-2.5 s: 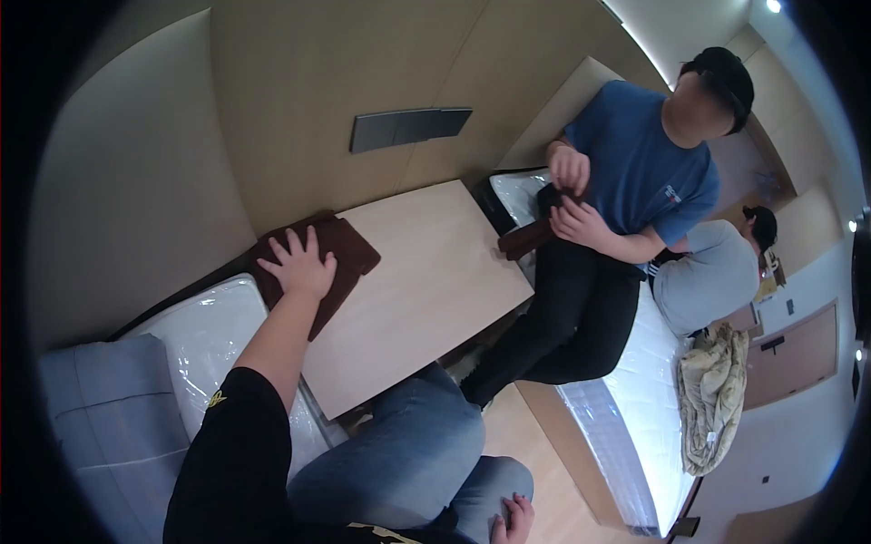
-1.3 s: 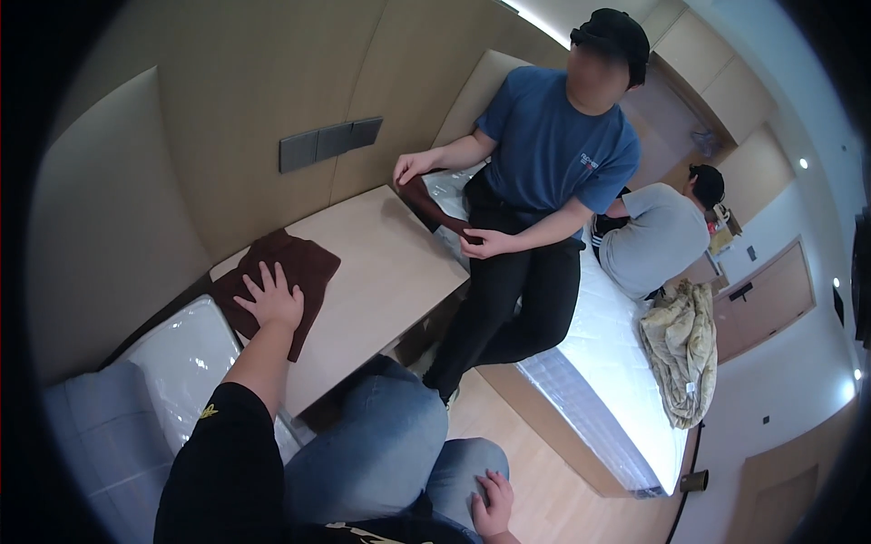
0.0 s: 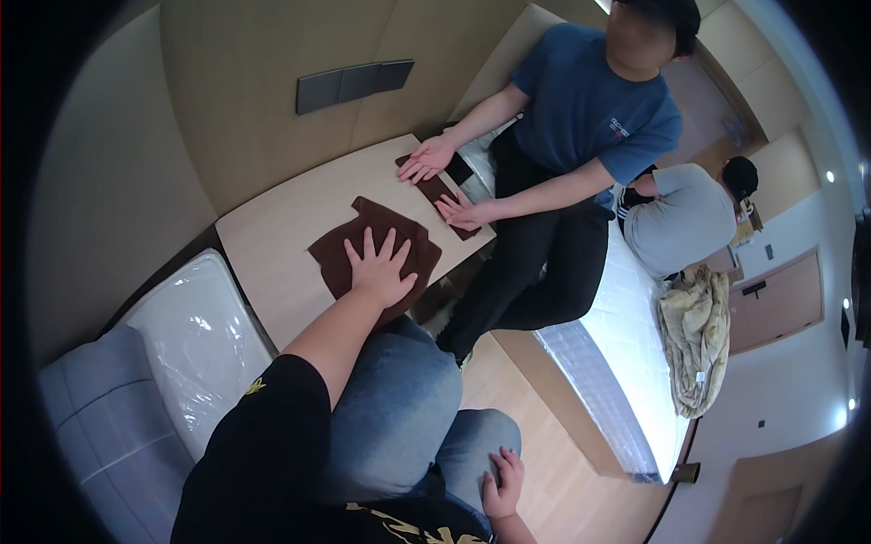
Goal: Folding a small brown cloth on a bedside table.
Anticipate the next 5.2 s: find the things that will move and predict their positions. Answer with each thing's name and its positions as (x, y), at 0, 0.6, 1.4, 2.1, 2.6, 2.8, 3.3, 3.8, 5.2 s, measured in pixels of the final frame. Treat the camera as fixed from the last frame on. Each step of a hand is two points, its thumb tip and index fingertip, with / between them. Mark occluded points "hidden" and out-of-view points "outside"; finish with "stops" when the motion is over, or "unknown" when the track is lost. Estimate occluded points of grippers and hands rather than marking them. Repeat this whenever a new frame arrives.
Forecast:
small brown cloth: (374, 256) (300, 219) (292, 288) (283, 277) (272, 250) (268, 243) (277, 236) (351, 219) (306, 331)
left hand: (411, 278)/(404, 243) (308, 216)/(300, 188) (309, 317)/(299, 283) (288, 274)/(270, 242) (281, 234)/(260, 212) (279, 222)/(256, 203) (302, 217)/(276, 200) (393, 234)/(379, 206) (320, 374)/(317, 330)

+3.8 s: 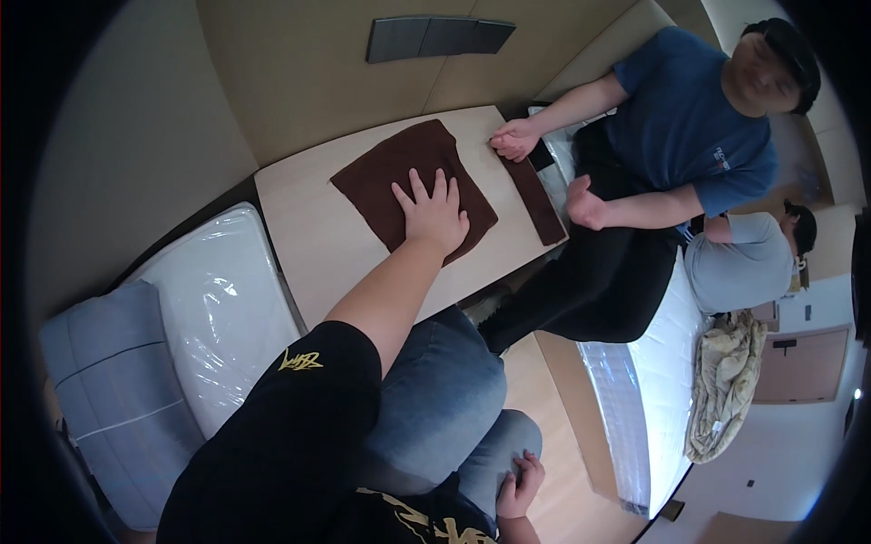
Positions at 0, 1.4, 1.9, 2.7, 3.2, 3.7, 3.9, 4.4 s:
small brown cloth: (414, 188) (344, 308) (341, 249) (376, 175) (433, 229) (361, 296) (350, 290) (342, 204)
left hand: (459, 214)/(448, 180) (351, 354)/(356, 308) (370, 243)/(358, 204) (414, 177)/(394, 143) (471, 271)/(467, 231) (374, 343)/(386, 304) (360, 312)/(363, 271) (370, 201)/(356, 167)

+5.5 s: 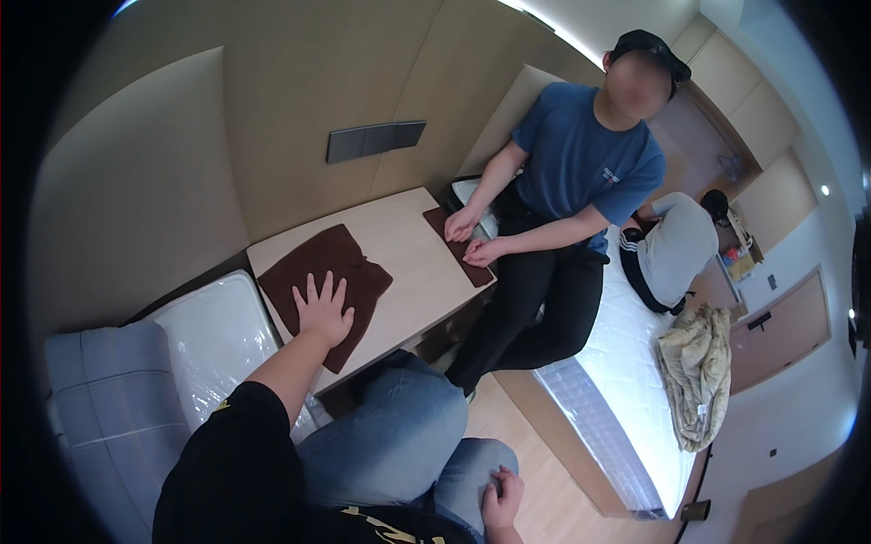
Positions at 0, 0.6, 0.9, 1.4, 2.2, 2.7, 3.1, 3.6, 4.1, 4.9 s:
small brown cloth: (324, 288) (326, 328) (327, 327) (304, 295) (306, 265) (355, 267) (359, 296) (327, 331) (325, 330) (304, 299)
left hand: (350, 311)/(340, 281) (339, 376)/(335, 339) (339, 364)/(339, 328) (314, 299)/(311, 267) (333, 268)/(325, 239) (386, 294)/(385, 264) (382, 337)/(385, 304) (345, 379)/(347, 343) (335, 365)/(338, 327) (316, 304)/(307, 273)
right hand: (489, 488)/(494, 477) (491, 490)/(497, 480) (494, 491)/(499, 480) (497, 492)/(500, 481) (497, 486)/(499, 476) (492, 479)/(495, 470) (492, 482)/(496, 473) (494, 488)/(499, 479) (489, 483)/(493, 475) (490, 468)/(493, 467)

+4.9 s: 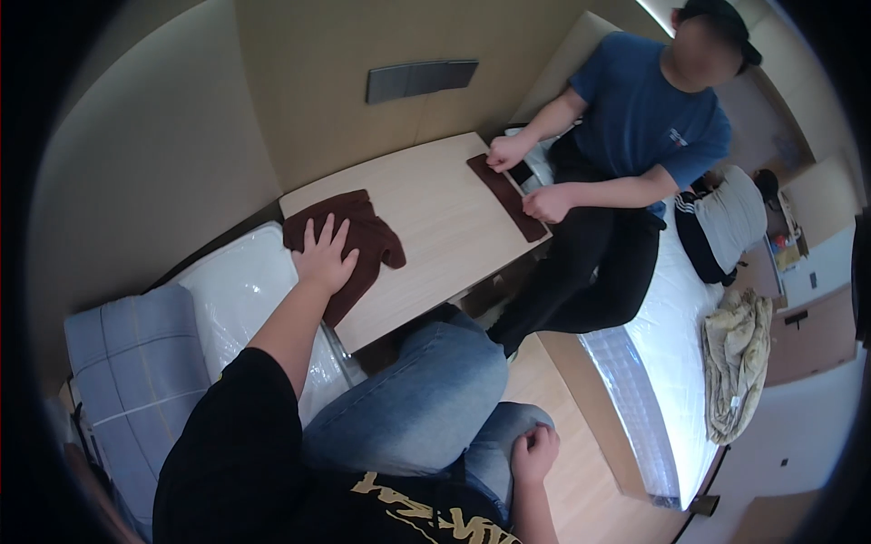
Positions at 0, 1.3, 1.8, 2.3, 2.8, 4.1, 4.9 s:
small brown cloth: (340, 249) (390, 333) stops
left hand: (353, 255)/(345, 222) (482, 533)/(520, 490) outside outside outside outside outside/(507, 526)
right hand: (525, 437)/(529, 437) (571, 494)/(555, 496) outside (580, 542)/outside (580, 536)/(547, 543) (584, 524)/(551, 534) outside

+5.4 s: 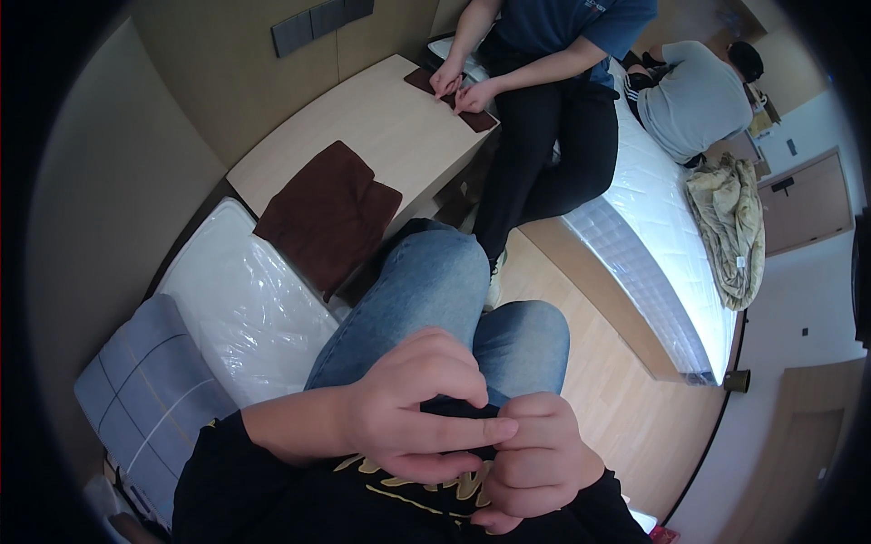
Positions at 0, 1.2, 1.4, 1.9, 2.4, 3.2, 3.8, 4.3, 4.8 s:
small brown cloth: (329, 215) (323, 211) (320, 217) (325, 198) (338, 154) (334, 175) (329, 179) (330, 179) (322, 200)
left hand: (477, 454)/(513, 425) (330, 233)/(306, 203) (326, 228)/(296, 199) (335, 203)/(311, 170) (343, 143)/(337, 122) (310, 192)/(305, 174) (310, 298)/(314, 262) (293, 268)/(300, 252) (279, 273)/(281, 261)
right hand: (463, 509)/(493, 476) (492, 321)/(493, 280) (353, 237)/(338, 199) (333, 185)/(333, 160) (350, 184)/(361, 154) (354, 214)/(359, 179) (390, 230)/(385, 216) (384, 214)/(383, 210) (392, 219)/(387, 216)

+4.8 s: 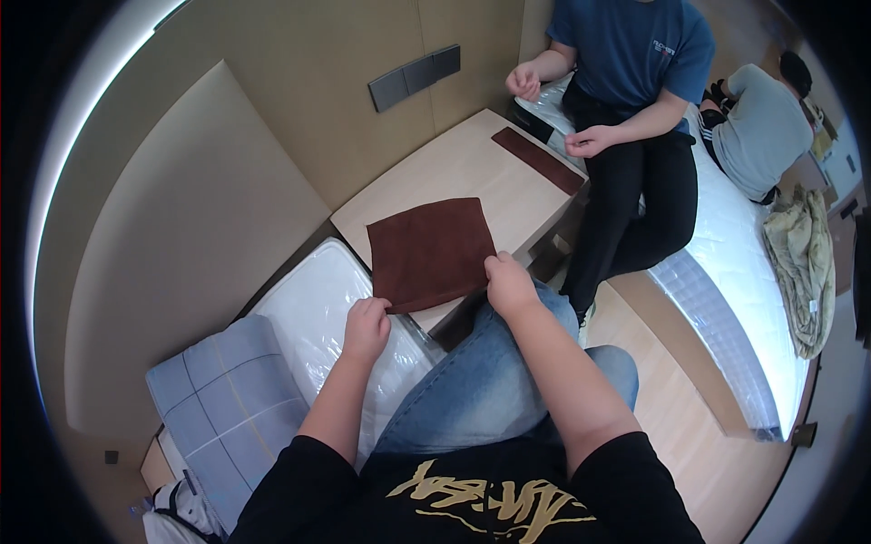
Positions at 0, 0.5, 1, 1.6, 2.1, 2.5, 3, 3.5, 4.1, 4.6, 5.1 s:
small brown cloth: (430, 253) (429, 262) (425, 259) (423, 289) (414, 305) (412, 304) (383, 314) (383, 217) (433, 260) (419, 226) (426, 219)
left hand: (384, 315)/(386, 304) (390, 313)/(387, 311) (429, 311)/(417, 273) (430, 279)/(432, 273) (378, 266)/(386, 254) (368, 278)/(374, 264) (313, 276)/(325, 271) (283, 188)/(298, 177) (377, 308)/(382, 306) (322, 195)/(331, 189) (345, 262)/(343, 258)
right hand: (495, 274)/(490, 271) (492, 282)/(495, 280) (455, 287)/(460, 288) (440, 335)/(441, 280) (439, 354)/(440, 316) (448, 324)/(458, 317) (457, 339)/(445, 335) (463, 219)/(465, 204) (502, 286)/(497, 273) (504, 187)/(497, 183) (514, 246)/(509, 237)

